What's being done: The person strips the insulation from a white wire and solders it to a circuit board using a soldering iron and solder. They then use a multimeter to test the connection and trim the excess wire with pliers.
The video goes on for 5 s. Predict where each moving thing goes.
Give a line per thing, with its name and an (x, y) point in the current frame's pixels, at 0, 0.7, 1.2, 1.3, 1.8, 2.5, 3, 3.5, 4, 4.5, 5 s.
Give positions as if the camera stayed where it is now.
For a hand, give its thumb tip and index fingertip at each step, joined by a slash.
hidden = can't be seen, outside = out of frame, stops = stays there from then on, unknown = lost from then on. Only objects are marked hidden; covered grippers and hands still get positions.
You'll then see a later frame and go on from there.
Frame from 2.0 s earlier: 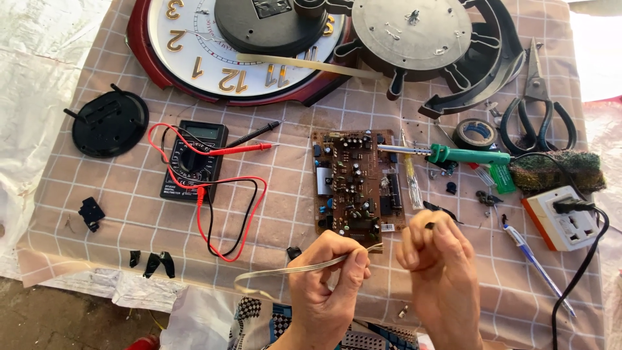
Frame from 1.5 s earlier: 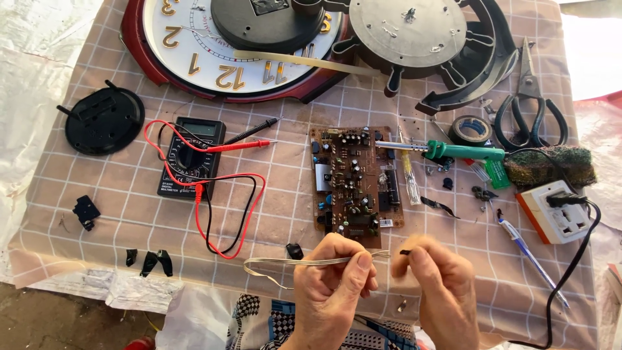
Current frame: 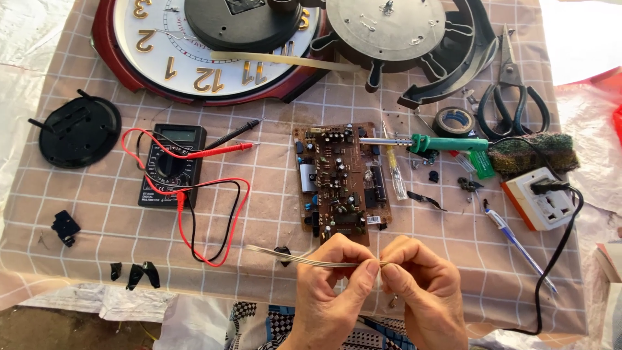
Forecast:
white wire: (303, 261) (295, 257) (297, 259) (296, 262) (286, 257) (257, 209) (269, 182) (274, 183) (273, 184) (274, 182) (281, 166)
left hand: (376, 261)/(374, 270) (372, 257)/(370, 267) (368, 251)/(366, 263) (368, 254)/(367, 266) (353, 253)/(352, 264) (316, 193)/(315, 203) (329, 180)/(324, 188) (331, 180)/(326, 188) (332, 183)/(329, 192) (333, 186)/(328, 192) (328, 181)/(322, 189)
right hand: (386, 267)/(387, 273) (383, 256)/(382, 269) (396, 254)/(379, 244) (381, 257)/(375, 257) (367, 250)/(365, 261) (387, 208)/(388, 203) (367, 205)/(369, 200) (364, 204)/(365, 198) (359, 204)/(363, 199) (359, 206)/(362, 202) (362, 204)/(363, 191)

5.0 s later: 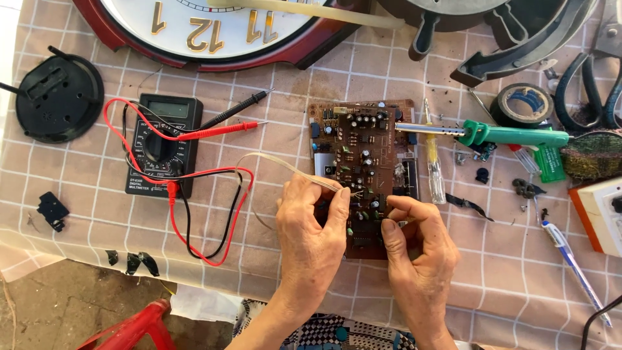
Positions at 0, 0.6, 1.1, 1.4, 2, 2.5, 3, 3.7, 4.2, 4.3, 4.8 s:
white wire: (287, 165) (282, 167) (274, 164) (274, 164) (271, 164) (267, 160) (275, 161) (275, 160) (272, 160) (272, 159) (277, 164)
green soldering iron: (486, 134) (486, 134) (486, 134) (486, 134) (507, 131) (504, 165) (479, 181) (472, 202) (453, 199) (450, 206) (458, 226)
left hand: (345, 190)/(338, 196) (341, 188)/(337, 197) (336, 189)/(331, 198) (332, 192)/(325, 200) (330, 196)/(323, 204) (329, 189)/(324, 196) (337, 179)/(333, 191) (337, 180)/(332, 190) (335, 180)/(330, 187) (336, 180)/(331, 187) (342, 189)/(337, 199)
right hand: (386, 220)/(390, 202) (403, 218)/(407, 188) outside (532, 148)/(489, 152) (520, 118)/(515, 127) (594, 142)/(545, 135) (551, 183)/(538, 162) (535, 193)/(536, 190) (512, 152)/(502, 198) (504, 231)/(491, 206) (509, 249)/(512, 213)

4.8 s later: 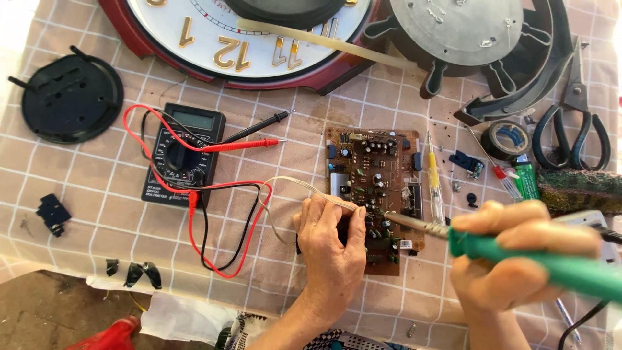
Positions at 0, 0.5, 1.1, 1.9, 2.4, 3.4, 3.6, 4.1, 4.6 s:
white wire: (299, 182) (303, 179) (300, 176) (300, 174) (301, 174) (303, 173) (304, 171) (309, 173) (309, 174)
green soldering iron: (481, 247) (525, 240) (498, 222) (495, 216) (490, 221) (491, 229) (508, 206) (511, 213) (530, 222)
left hand: (360, 209)/(354, 218) (363, 208)/(358, 217) (361, 203)/(355, 214) (360, 202)/(354, 213) (363, 202)/(356, 212) (363, 202)/(359, 209) (370, 204)/(362, 212) stops
right hand: (531, 268)/(523, 238) (599, 245)/(562, 222) (562, 222)/(533, 208) (567, 218)/(543, 210) (545, 218)/(531, 204) (530, 232)/(522, 215) (504, 207)/(487, 188) (443, 204)/(449, 207) (491, 212)/(484, 205)

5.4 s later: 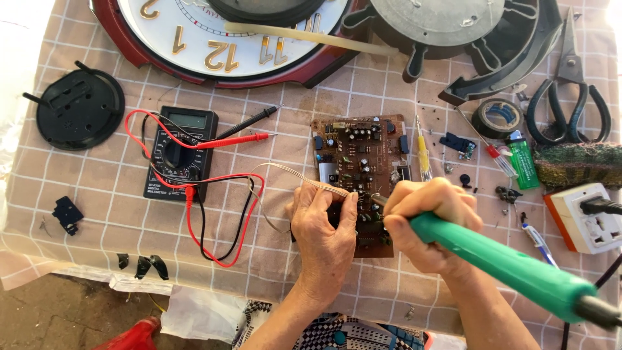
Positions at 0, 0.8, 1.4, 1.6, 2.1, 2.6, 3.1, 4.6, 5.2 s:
green soldering iron: (455, 240) (491, 214) (480, 226) (478, 225) (472, 225) (493, 146) (518, 171) (511, 181) (515, 178)
right hand: (388, 220)/(401, 214) (433, 201)/(440, 196) (427, 211)/(429, 209) (427, 212)/(432, 207) (415, 206)/(424, 205) (432, 142)/(437, 155) (462, 158)/(450, 172) (461, 168)/(461, 177) (461, 163)/(463, 178)

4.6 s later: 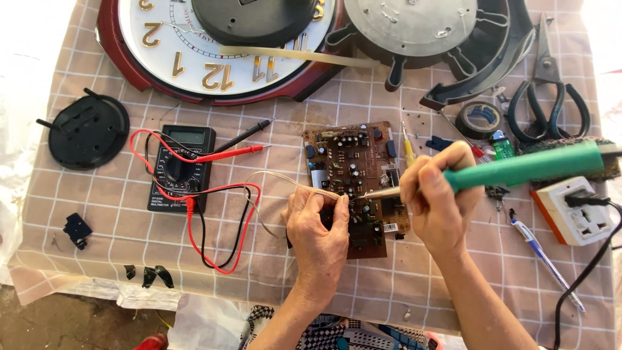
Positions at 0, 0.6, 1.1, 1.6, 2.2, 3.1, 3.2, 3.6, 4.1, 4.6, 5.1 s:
green soldering iron: (473, 177) (477, 174) (479, 165) (462, 168) (458, 168) (481, 171) (473, 172) (472, 186) (470, 198) (449, 213) (481, 177)
right hand: (427, 168)/(431, 176) (428, 164)/(433, 177) (436, 155)/(441, 168) (421, 155)/(426, 169) (395, 160)/(393, 175) (431, 162)/(432, 172) (421, 162)/(427, 172) (421, 175)/(429, 181) (416, 186)/(426, 187) (384, 196)/(399, 201) (433, 169)/(435, 178)

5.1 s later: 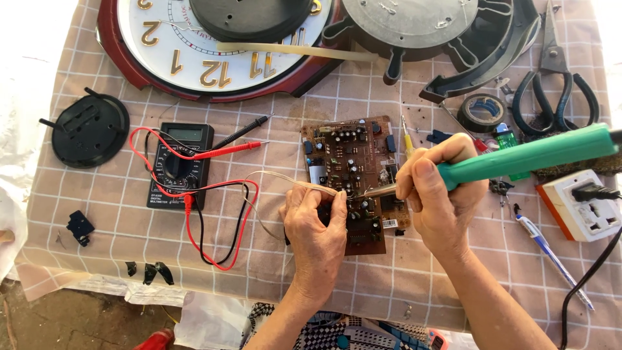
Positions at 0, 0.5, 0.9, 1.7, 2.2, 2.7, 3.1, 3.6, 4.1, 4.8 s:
white wire: (281, 177) (280, 176) (279, 176) (282, 168) (283, 175) (283, 175) (277, 179) (303, 190) (312, 178) (313, 179)
green soldering iron: (473, 169) (456, 181) (467, 176) (588, 164) (505, 174) (481, 171) (481, 170) (477, 169) stops
left hand: (342, 195)/(337, 203) (341, 195)/(336, 202) (343, 195)/(338, 205) (329, 200)/(333, 202) (231, 251)/(241, 249) (236, 233)/(259, 213) (260, 220)/(261, 204) (295, 199)/(292, 192) (309, 180)/(304, 180) (314, 177)/(306, 177)
right hand: (423, 162)/(427, 171) (401, 172)/(413, 177) (415, 168)/(419, 175) (573, 132)/(568, 155) (478, 172)/(485, 168) (456, 171)/(462, 175) (456, 171)/(460, 171) (453, 170)/(456, 171) stops

